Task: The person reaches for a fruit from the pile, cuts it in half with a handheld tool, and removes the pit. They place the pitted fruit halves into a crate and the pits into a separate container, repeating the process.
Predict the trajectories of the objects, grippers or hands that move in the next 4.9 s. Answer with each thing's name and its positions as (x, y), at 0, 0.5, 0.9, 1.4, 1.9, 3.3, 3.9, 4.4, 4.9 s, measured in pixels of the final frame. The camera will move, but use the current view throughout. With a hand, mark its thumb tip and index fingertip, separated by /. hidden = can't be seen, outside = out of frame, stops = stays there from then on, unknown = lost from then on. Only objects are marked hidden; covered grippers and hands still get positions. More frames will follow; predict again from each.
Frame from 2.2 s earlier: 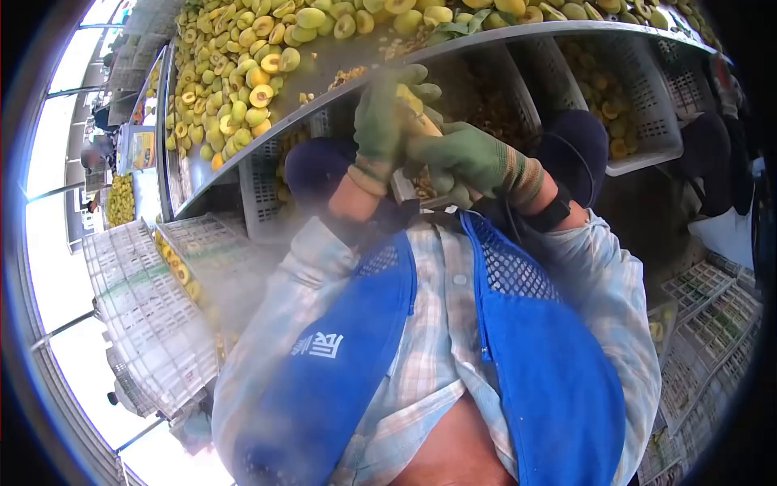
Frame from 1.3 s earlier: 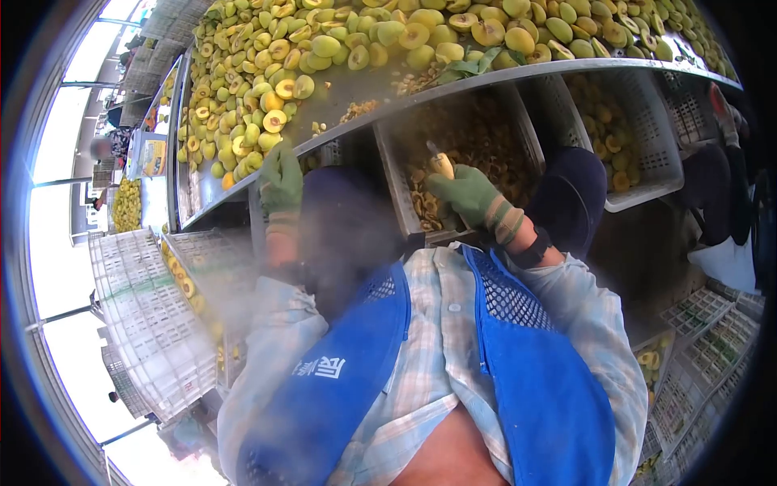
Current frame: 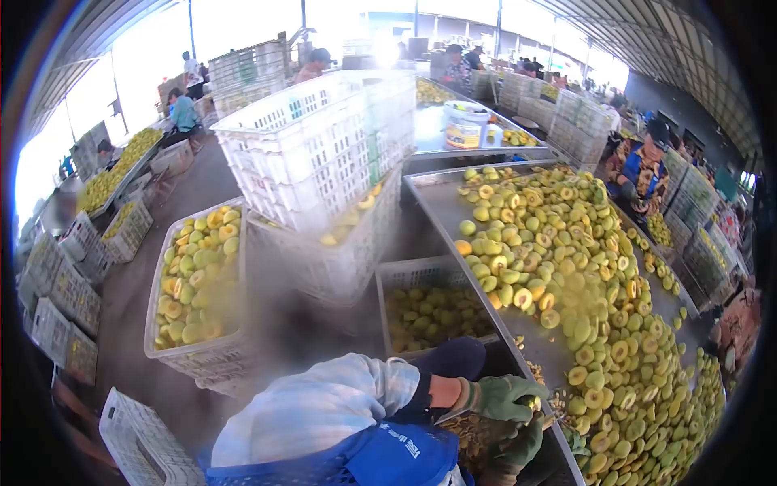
wooden-handled pitting tool: (551, 434) (551, 421) (550, 429) (536, 434) (527, 443) (505, 451) (507, 448) (513, 447) (524, 464)
yellow-green fruit half: (532, 402) (539, 399) (541, 411) (528, 407) (531, 426) (507, 429) (511, 428) (518, 431) (535, 428)
left hand: (523, 414)/(544, 394) (521, 399)/(535, 390) (530, 412)/(535, 408) (538, 387)/(554, 392) (544, 412)/(554, 416) (524, 435)/(522, 439) (534, 422)/(529, 433) (539, 422)/(535, 430) (551, 420)/(557, 419)
right hand: (540, 417)/(530, 403) (515, 407)/(537, 402) (515, 419)/(533, 411) (529, 427)/(519, 425) (520, 439)/(504, 441) (492, 452)/(478, 455) (498, 449)/(475, 450) (507, 450)/(482, 449) (533, 458)/(520, 450)

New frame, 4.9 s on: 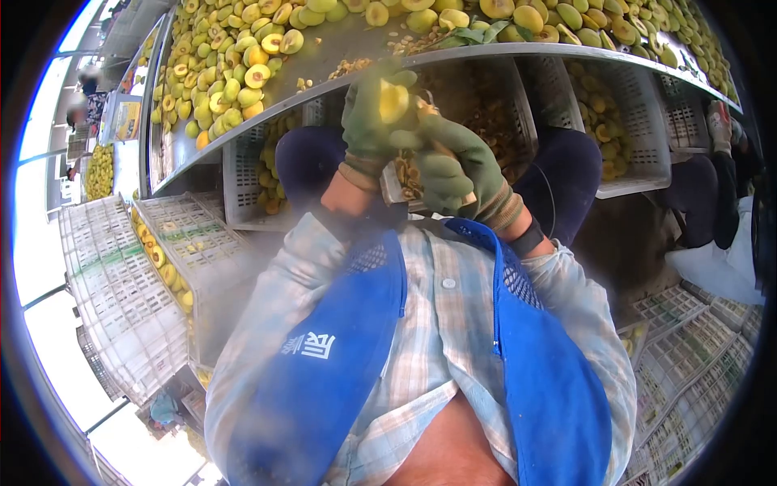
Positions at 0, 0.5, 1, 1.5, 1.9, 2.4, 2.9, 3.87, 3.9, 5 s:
wooden-handled pitting tool: (437, 140) (428, 135) (423, 114) (428, 76) (456, 90) (455, 85) (441, 93) (427, 124) (433, 123) (430, 135)
yellow-green fruit half: (291, 41) (291, 41) (294, 39) (395, 97) (421, 118) (418, 99) (388, 80) (404, 106) (407, 104) (407, 112)
left hand: (383, 77)/(395, 63) (255, 106)/(249, 101) (304, 34)/(286, 38) (390, 111)/(398, 76) (410, 104)/(414, 101) (395, 77)/(419, 71) (350, 65)/(392, 53) (415, 90)/(411, 71) (417, 90)/(412, 70) (407, 75)/(428, 79)
right hand: (436, 120)/(401, 145) (421, 124)/(401, 146) (417, 111)/(395, 137) (418, 71)/(391, 87) (438, 89)/(417, 109) (433, 88)/(419, 102) (422, 90)/(408, 112) (417, 136)/(413, 156) (425, 137)/(421, 161) (408, 154)/(421, 164)

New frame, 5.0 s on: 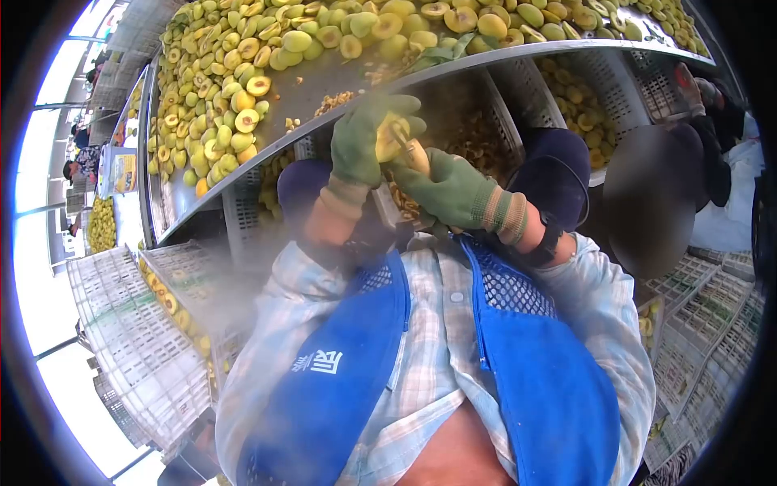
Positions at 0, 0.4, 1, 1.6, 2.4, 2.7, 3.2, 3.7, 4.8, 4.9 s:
wooden-handled pitting tool: (415, 156) (409, 155) (404, 171) (403, 163) (400, 169) (413, 181) (436, 132) (399, 151) (390, 146) (399, 147)
yellow-green fruit half: (391, 137) (391, 143) (384, 153) (378, 151) (387, 152) (396, 141) (379, 111) hidden hidden hidden
left hand: (385, 103)/(405, 103) (369, 106)/(397, 110) (380, 118)/(403, 120) (358, 117)/(390, 112) (368, 123)/(397, 120) (375, 116)/(392, 105) (373, 93)/(369, 75) (232, 169)/(227, 166) (311, 111)/(349, 83) (324, 113)/(359, 85)
right hand: (397, 175)/(411, 184) (397, 179)/(414, 170) (390, 193)/(403, 204) (390, 181)/(397, 197) (394, 178)/(386, 208) (398, 159)/(381, 189) (427, 118)/(398, 139) (392, 144)/(380, 169) (371, 158)/(376, 174) (378, 162)/(383, 176)

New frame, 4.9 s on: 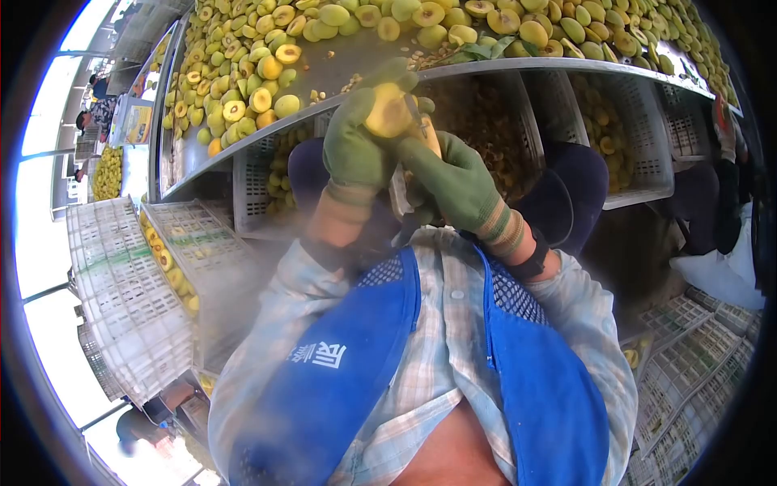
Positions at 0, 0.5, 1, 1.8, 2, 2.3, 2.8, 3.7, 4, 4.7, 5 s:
wooden-handled pitting tool: (429, 135) (418, 147) (411, 159) (447, 164) (476, 143) (467, 137) (436, 146) (441, 128) (457, 122) (451, 116) (459, 114)
yellow-green fruit half: (388, 111) (390, 124) (396, 132) (435, 127) (429, 104) (338, 113) hidden hidden hidden hidden hidden
yellow-green fruit half: (287, 106) (287, 106) (287, 106) (287, 106) (287, 106) (287, 106) (289, 103) (390, 103) (420, 126) (433, 121) (444, 117)
left hand: (358, 86)/(397, 65) (359, 91)/(396, 82) (382, 95)/(412, 96) (428, 94)/(441, 94) (433, 87)/(433, 77) (313, 85)/(331, 81) (297, 101)/(283, 102) (359, 80)/(404, 62) (424, 121)/(436, 93) stops
right hand: (406, 145)/(406, 161) (398, 165)/(400, 174) (398, 175)/(398, 162) (443, 151)/(417, 183) (476, 132)/(454, 151) (462, 129)/(436, 147) (432, 138)/(409, 163) (419, 132)/(417, 154) (437, 136)/(434, 136) (432, 129)/(426, 119) (436, 126)/(434, 119)

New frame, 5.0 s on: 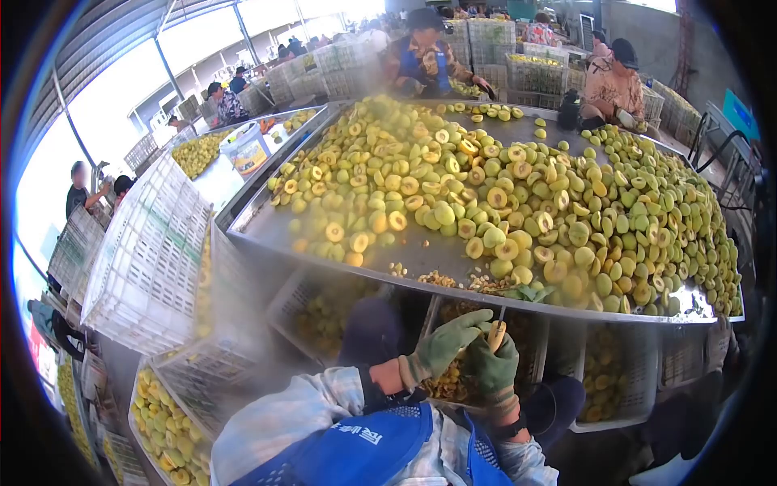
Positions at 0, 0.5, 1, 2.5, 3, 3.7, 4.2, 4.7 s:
wooden-handled pitting tool: (495, 337) (491, 335) (481, 344) (467, 357) (467, 358) (468, 351) (479, 359) (466, 355)
yellow-green fruit half: (483, 334) (477, 328) (470, 322) (459, 337) (466, 337) (467, 334) (430, 303) hidden
left hand: (472, 332)/(487, 315) (468, 325)/(483, 320) (468, 298)/(489, 296) (472, 315)/(485, 326) (478, 320)/(490, 333) (473, 316)/(485, 317) (426, 277)/(441, 279) (358, 241)/(349, 227)
right hand: (477, 338)/(478, 334) (472, 340)/(475, 329) (468, 349)/(471, 351) (453, 371)/(453, 373) (452, 372)/(452, 383) (467, 360)/(447, 373) (477, 351)/(456, 355) (463, 349)/(444, 355)

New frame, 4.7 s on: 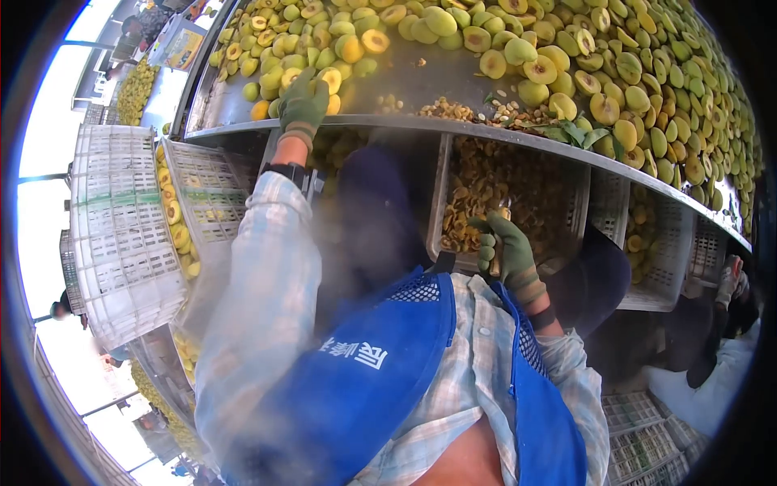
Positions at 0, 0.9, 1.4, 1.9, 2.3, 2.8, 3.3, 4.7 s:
wooden-handled pitting tool: (501, 221) (502, 195) (501, 224) (490, 225) (504, 221) (503, 225) (497, 238) (497, 248)
yellow-green fruit half: (327, 81) (470, 159) (490, 186) (485, 189) (491, 190) (501, 196) (498, 218) (488, 222)
left hand: (325, 82)/(309, 69) (440, 111)/(491, 123) (479, 152)/(497, 141) (475, 159)/(490, 139) (469, 144)/(499, 141) (489, 158)/(509, 154) (509, 180)/(517, 185) (501, 184)/(519, 192)
right hand: (497, 212)/(473, 221) (479, 204)/(475, 202) (479, 240)/(474, 244) (466, 245)/(463, 246) (479, 234)/(472, 236) (482, 243)/(481, 243) (482, 263)/(487, 243) (480, 269)/(475, 274)

